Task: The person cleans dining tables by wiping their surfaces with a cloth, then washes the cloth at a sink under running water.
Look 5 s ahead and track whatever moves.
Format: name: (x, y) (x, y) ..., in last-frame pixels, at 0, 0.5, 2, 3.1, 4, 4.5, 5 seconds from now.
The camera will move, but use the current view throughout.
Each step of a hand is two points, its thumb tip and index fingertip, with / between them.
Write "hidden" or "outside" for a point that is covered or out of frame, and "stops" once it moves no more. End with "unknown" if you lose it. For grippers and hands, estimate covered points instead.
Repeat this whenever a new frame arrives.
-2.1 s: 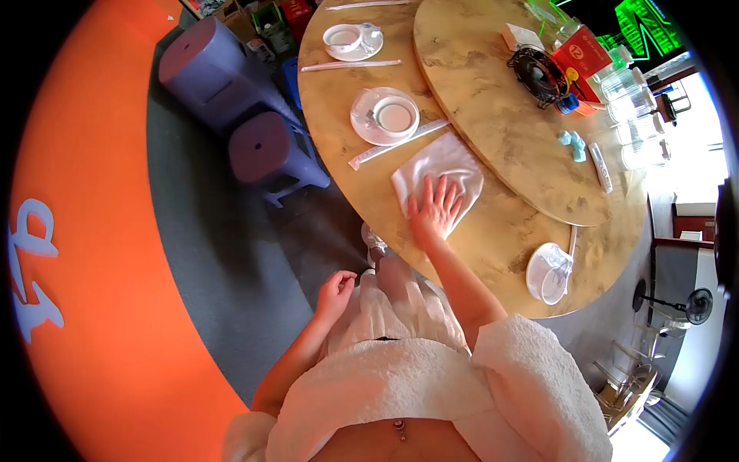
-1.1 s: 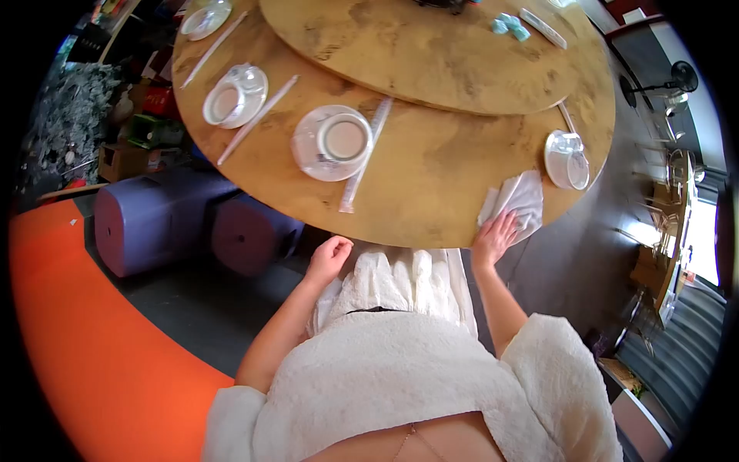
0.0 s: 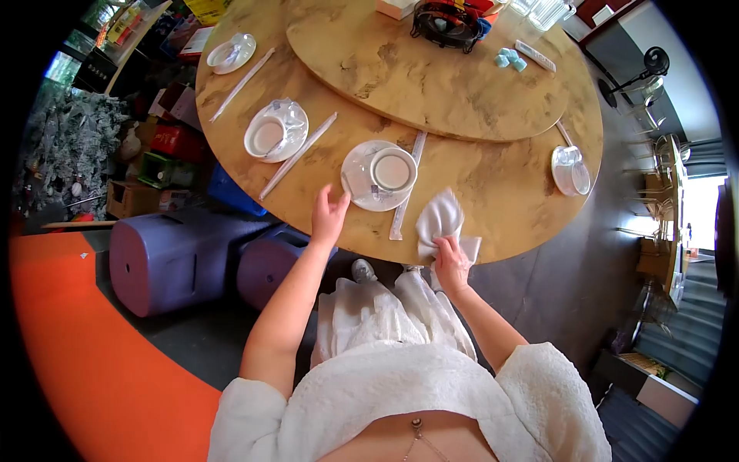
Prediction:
white cleaning cloth: (445, 229) (452, 239) (400, 142) (349, 209) (506, 85) (496, 84) (413, 66)
round wooden lazy Susan: (430, 64) (430, 64) (430, 64) (430, 64) (432, 64) (426, 58) (421, 45)
plastic-wrapped white tableware set: (379, 174) (392, 179) (466, 185) stops
wrapped chopsticks: (408, 186) (437, 178) (507, 148) stops
left hand: (347, 194)/(335, 185) (389, 176)/(364, 169) (303, 225)/(307, 226) (305, 188)/(309, 188) (374, 107)/(365, 105) (388, 106)/(384, 108) (367, 115)/(366, 117)
right hand: (438, 254)/(438, 239) (440, 223)/(448, 223) (380, 151)/(394, 136) (367, 221)/(358, 209) (478, 97)/(487, 86) (478, 97)/(486, 86) (407, 92)/(413, 77)

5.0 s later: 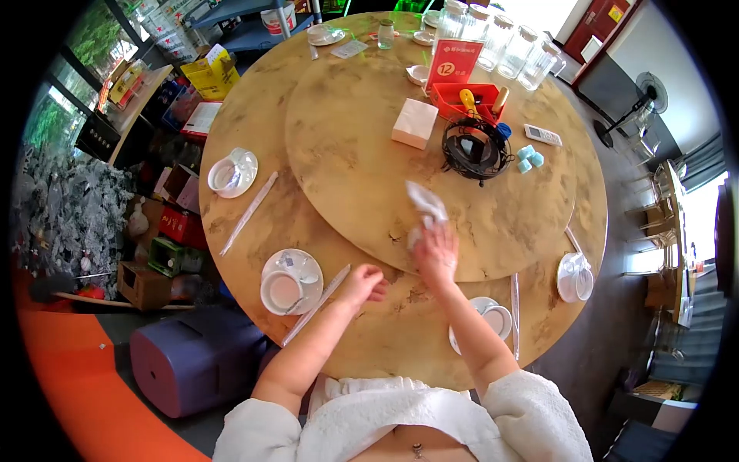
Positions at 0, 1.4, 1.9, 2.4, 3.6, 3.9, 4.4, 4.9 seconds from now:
white cleaning cloth: (426, 210) (399, 200) (519, 238) (483, 193) (482, 178) (434, 168) (399, 223) (509, 218)
left hand: (382, 274)/(380, 270) (377, 254)/(377, 261) (331, 208)/(327, 206) (331, 216)/(333, 219) (359, 249)/(358, 245) (331, 210)/(324, 203) (322, 203)/(319, 197) (399, 268)/(383, 241)
right hand: (421, 241)/(427, 223) (402, 235)/(403, 213) (491, 236)/(506, 225) (468, 207)/(481, 195) (451, 191)/(459, 180) (431, 197)/(432, 180) (367, 258)/(371, 233) (499, 246)/(505, 229)

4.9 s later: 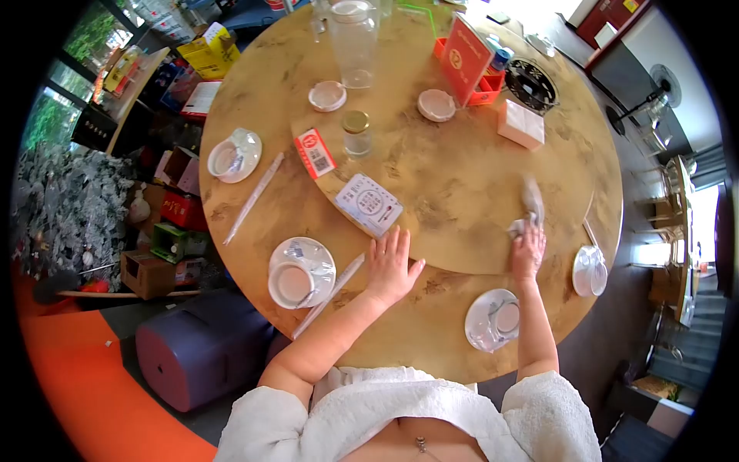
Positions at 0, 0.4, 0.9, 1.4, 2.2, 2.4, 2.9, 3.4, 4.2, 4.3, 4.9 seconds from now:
white cleaning cloth: (530, 208) (515, 238) (563, 185) (497, 197) (469, 205) (544, 217) (418, 208) (535, 216) (452, 215) (507, 221) (374, 265)
round wooden lazy Susan: (441, 144) (455, 146) (456, 145) (461, 146) (445, 145) stops
wrapped chopsticks: (330, 295) (330, 295) (330, 295) (330, 295) (330, 295) (330, 295) (330, 295) (330, 295) (336, 291) (339, 289) (248, 259)
left hand: (418, 260)/(401, 231) (397, 245)/(376, 215) (442, 276)/(432, 243) (396, 226)/(373, 204) (399, 321)/(399, 311) (365, 332)/(369, 325) (279, 326)/(283, 319) (258, 316)/(252, 309) (317, 324)/(306, 318) (311, 324)/(306, 317) (265, 284)/(270, 299)
right hand: (519, 237)/(526, 220) (480, 252)/(494, 233) (548, 203)/(557, 192) (511, 226)/(512, 211) (475, 232)/(477, 212) (528, 228)/(541, 217) (399, 236)/(410, 214) (512, 222)/(526, 211) (457, 245)/(463, 227) (490, 240)/(503, 226) (376, 292)/(377, 273)

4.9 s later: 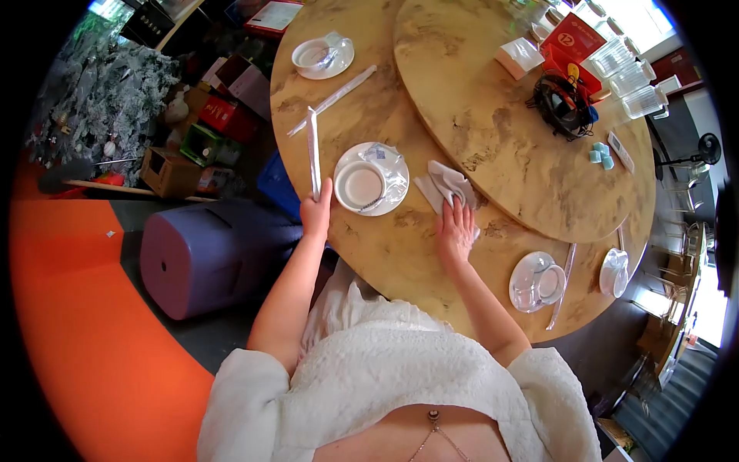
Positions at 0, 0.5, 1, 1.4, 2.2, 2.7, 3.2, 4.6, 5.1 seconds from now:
white cleaning cloth: (448, 191) (424, 152) (328, 138) (429, 162) (434, 237) (451, 252) (358, 245) (373, 66) (321, 101)
plastic-wrapped white tableware set: (371, 179) (367, 183) (285, 263) (312, 226) (382, 176) stops
wrapped chopsticks: (314, 154) (321, 151) (227, 263) (251, 218) (336, 156) (374, 137) (462, 224) stops
wrapped chopsticks: (335, 98) (335, 98) (335, 98) (335, 98) (335, 98) (335, 98) (335, 98) (327, 91) (287, 49)
left hand: (329, 182)/(325, 201) (346, 183)/(340, 185) (260, 276)/(263, 276) (282, 235)/(286, 237) (363, 174)/(358, 183) (364, 198)/(362, 188) (427, 225)/(425, 222) (304, 121)/(300, 119) (309, 58)/(305, 76)
right hand: (442, 218)/(449, 199) (415, 184)/(422, 162) (320, 170)/(317, 158) (436, 187)/(440, 170) (422, 280)/(422, 256) (457, 279)/(460, 256) (367, 279)/(353, 268) (367, 82)/(378, 65) (338, 123)/(327, 106)

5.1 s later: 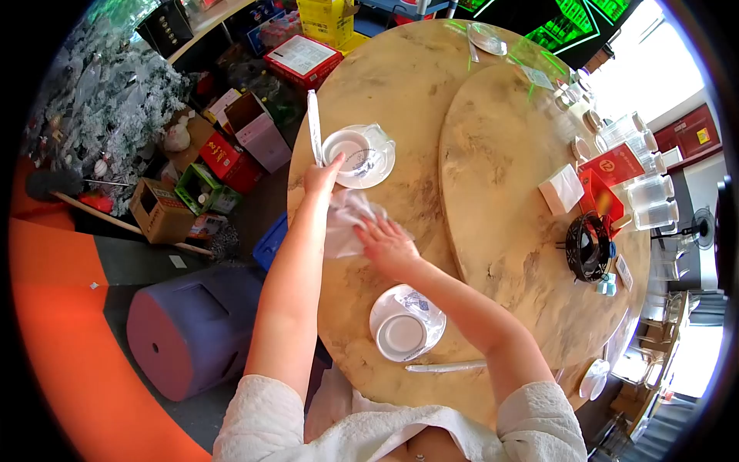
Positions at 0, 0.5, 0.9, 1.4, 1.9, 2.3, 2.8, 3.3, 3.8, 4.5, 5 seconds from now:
white cleaning cloth: (351, 222) (397, 145) (334, 222) (386, 231) (330, 270) (333, 271) (349, 351) (472, 434) outside (619, 359) (637, 317)
plastic-wrapped white tableware set: (359, 156) (301, 169) (280, 188) (356, 176) (367, 165) stops
wrapped chopsticks: (315, 131) (248, 172) (227, 188) (305, 163) (323, 141) (382, 165) (378, 219) (368, 225) stops
left hand: (341, 154)/(333, 173) (272, 183)/(278, 187) (251, 201)/(259, 205) (332, 172)/(329, 182) (342, 151)/(335, 165) (348, 203)/(346, 189) (349, 251)/(346, 235) (476, 432)/(486, 428) outside (605, 414)/(607, 412) (638, 353)/(640, 350)
right hand: (367, 254)/(357, 229) (391, 160)/(407, 144) (297, 240)/(288, 218) (354, 271)/(361, 245) (329, 323)/(321, 297) (329, 322)/(320, 295) (352, 389)/(345, 372) (460, 453)/(467, 442) outside/(515, 461) (610, 372)/(616, 363) (632, 329)/(637, 319)

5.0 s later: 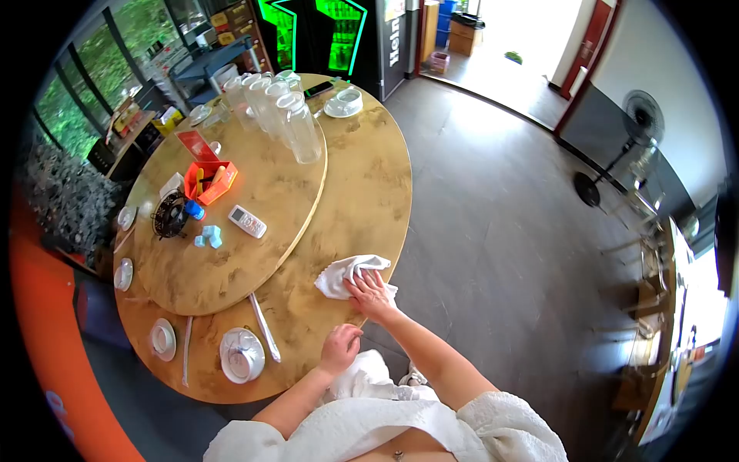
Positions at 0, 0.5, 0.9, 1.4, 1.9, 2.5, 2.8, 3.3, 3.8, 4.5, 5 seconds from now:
white cleaning cloth: (349, 275) (373, 173) (376, 134) (376, 62) (329, 47) (258, 82) (240, 95) (219, 108) (220, 98) (160, 140) (174, 132)
left hand: (358, 340)/(360, 334) (399, 196)/(401, 192) (405, 124)/(406, 120) (394, 61)/(393, 62) (335, 51)/(337, 52) (303, 63)/(302, 64) (297, 59)/(297, 61) (259, 77)/(259, 79) (208, 96)/(206, 97) (210, 97)/(209, 99) (216, 113)/(221, 115)
right hand: (352, 299)/(346, 278) (384, 187)/(376, 174) (391, 139)/(379, 134) (372, 54)/(369, 60) (325, 43)/(324, 49) (267, 80)/(261, 82) (251, 93)/(246, 95) (229, 104)/(223, 107) (221, 91)/(220, 94) (165, 138)/(161, 140) (181, 127)/(179, 130)

